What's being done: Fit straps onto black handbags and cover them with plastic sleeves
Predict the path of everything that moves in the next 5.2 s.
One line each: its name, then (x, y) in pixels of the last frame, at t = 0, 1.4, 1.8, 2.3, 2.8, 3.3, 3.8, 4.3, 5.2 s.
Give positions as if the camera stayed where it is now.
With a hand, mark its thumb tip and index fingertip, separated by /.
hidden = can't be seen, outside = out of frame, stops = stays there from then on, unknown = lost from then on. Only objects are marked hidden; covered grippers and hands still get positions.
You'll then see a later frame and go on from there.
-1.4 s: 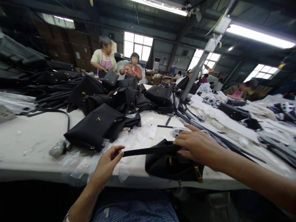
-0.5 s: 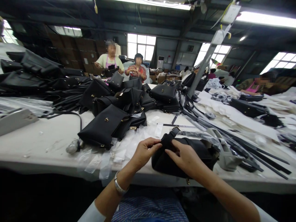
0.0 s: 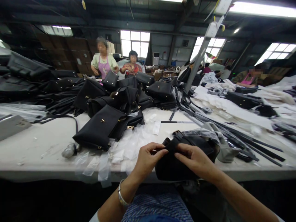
black handbag: (187, 157) (185, 157) (188, 159) (190, 158) (198, 158) (198, 164) (200, 164) (198, 163) (206, 164)
black strap with plastic-wrapped handle: (187, 134) (185, 135) (190, 137) (192, 136) (201, 134) (211, 120) (217, 121) (222, 126) (232, 122)
left hand: (167, 150)/(167, 149) (168, 153)/(167, 153) (169, 156)/(167, 155) (170, 158)/(167, 159) (188, 137)/(184, 146) (189, 132)/(189, 142) (190, 130)/(182, 143) (189, 136)/(183, 149) (195, 115)/(191, 124)
right hand: (175, 153)/(169, 151) (172, 154)/(171, 152) (173, 157)/(171, 154) (174, 159)/(171, 155) (171, 165)/(167, 157) (197, 122)/(188, 123) (197, 123)/(189, 126) (208, 127)/(199, 129) (194, 139)/(180, 131)

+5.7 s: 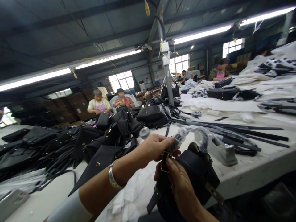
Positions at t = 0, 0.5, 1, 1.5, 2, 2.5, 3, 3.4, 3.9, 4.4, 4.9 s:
black handbag: (190, 180) (194, 183) (195, 181) (193, 178) (193, 179) (188, 181) (182, 186) (184, 181) (179, 165) stops
black strap with plastic-wrapped handle: (189, 129) (190, 129) (184, 127) (186, 125) (184, 127) (179, 126) (179, 127) (175, 131) (169, 128) (170, 136) (170, 136)
left hand: (177, 137)/(179, 151) (177, 134)/(186, 141) (173, 140)/(178, 148) (173, 150)/(177, 148) (175, 162)/(176, 154) (170, 170)/(171, 161) (167, 165)/(170, 170) (163, 163)/(168, 167) (166, 157)/(169, 151) (136, 184)/(138, 181) (154, 156)/(151, 154)
right hand: (167, 157)/(157, 166) (171, 155)/(162, 168) (162, 165)/(154, 164) (165, 163)/(161, 156) (166, 167)/(166, 156) (163, 172)/(168, 149) (177, 163)/(173, 148) (189, 121)/(186, 123) (186, 135)/(183, 129) (194, 194)/(186, 183) outside/(166, 219)

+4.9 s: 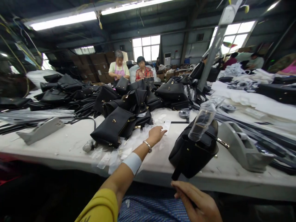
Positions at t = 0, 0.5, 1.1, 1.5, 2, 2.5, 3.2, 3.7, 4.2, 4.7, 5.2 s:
black handbag: (193, 149) (193, 149) (193, 149) (193, 149) (193, 149) (193, 149) (189, 147) (189, 147) (190, 147) (190, 146) (195, 143)
small clear plastic sleeve: (165, 128) (161, 129) (157, 154) (159, 169) (162, 179) (155, 181) (160, 186) (161, 185) (163, 185) (162, 188) (177, 166)
left hand: (165, 132)/(163, 130) (156, 129)/(154, 130) (150, 160)/(153, 159) (152, 153)/(156, 153) (158, 152)/(162, 162) (161, 175)/(157, 178) (163, 188)/(164, 188) (165, 185)/(166, 184) (166, 186)/(167, 185) (168, 181)/(168, 181) (184, 149)/(185, 150)

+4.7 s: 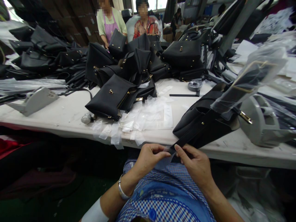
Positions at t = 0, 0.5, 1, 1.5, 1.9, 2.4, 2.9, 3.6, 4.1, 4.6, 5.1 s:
black handbag: (205, 121) (214, 117) (213, 115) (212, 117) (213, 118) (216, 122) (218, 122) (213, 122) (214, 120) (212, 120) (207, 120)
black strap with plastic-wrapped handle: (250, 79) (245, 81) (241, 78) (238, 80) (234, 80) (227, 83) (232, 86) (231, 87) (235, 88) (238, 90) (253, 93)
small clear plastic sleeve: (165, 159) (185, 141) (186, 141) (191, 134) (182, 148) (187, 135) (190, 135) (187, 136) (188, 139) (189, 142) (196, 148)
left hand: (172, 154)/(172, 153) (197, 124)/(197, 125) (188, 133)/(187, 133) (188, 143)/(193, 135) (180, 134)/(183, 136) (193, 141)/(188, 147) (195, 143)/(190, 146) (192, 143)/(189, 138) (189, 146)/(192, 138) (188, 142)/(189, 152) (198, 149)/(195, 162)
right hand: (176, 147)/(178, 157) (197, 139)/(192, 137) (194, 132)/(191, 135) (198, 131)/(191, 143) (195, 131)/(192, 142) (275, 128)/(263, 125) outside (262, 150)/(257, 151) (190, 135)/(189, 146) (192, 142)/(186, 146) (188, 145)/(181, 139)

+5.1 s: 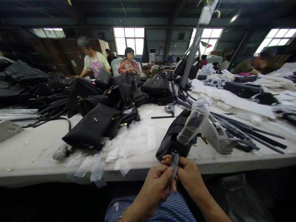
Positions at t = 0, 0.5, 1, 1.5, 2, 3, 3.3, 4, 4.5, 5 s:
black handbag: (177, 138) (177, 138) (178, 141) (196, 128) (173, 136) (193, 130) (195, 135) (185, 137) (184, 136) (187, 135)
black strap with plastic-wrapped handle: (196, 117) (199, 119) (204, 112) (204, 63) (180, 100) (197, 87) (206, 89) (181, 100) (193, 104) (198, 104)
small clear plastic sleeve: hidden hidden hidden hidden hidden hidden (164, 129) (155, 139) (163, 168) (170, 162)
left hand: (174, 165)/(176, 179) (172, 166)/(174, 176) (174, 163)/(177, 174) (159, 144)/(153, 129) (164, 153)/(165, 160) (158, 137)/(161, 141) (166, 124)/(164, 125) (161, 127)/(160, 129) (166, 162)/(162, 149) (170, 159)/(170, 161)
right hand: (169, 163)/(163, 159) (168, 171)/(163, 164) (218, 86)/(195, 97) (219, 50)/(210, 67) (198, 100)/(199, 100) (209, 134)/(207, 137) (216, 140)/(217, 146) (179, 158)/(175, 162) (178, 157)/(175, 156) (177, 158)/(175, 158)

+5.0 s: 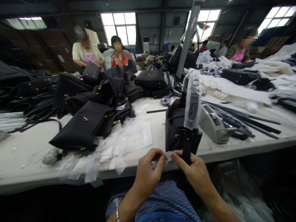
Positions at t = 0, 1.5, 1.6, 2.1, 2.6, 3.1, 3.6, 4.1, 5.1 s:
black strap with plastic-wrapped handle: (193, 96) (208, 92) (208, 92) (204, 94) (201, 96) (198, 95) (195, 96) (192, 100) (191, 101)
small clear plastic sleeve: (166, 158) (164, 174) (165, 174) (161, 178) (181, 163) (183, 156) (185, 149) (183, 152) (181, 151)
left hand: (165, 157)/(166, 158) (165, 177)/(162, 174) (165, 177)/(163, 174) (166, 169)/(165, 169) (184, 144)/(185, 147) (184, 147)/(181, 146) (182, 155)/(186, 152) (180, 163)/(185, 157) (181, 158)/(182, 157)
right hand: (172, 154)/(171, 154) (185, 146)/(178, 146) (185, 146)/(178, 146) (182, 148)/(176, 148) (194, 146)/(190, 160) (188, 145)/(187, 156) (186, 145)/(187, 157) (184, 147)/(184, 160) (228, 117)/(225, 124)

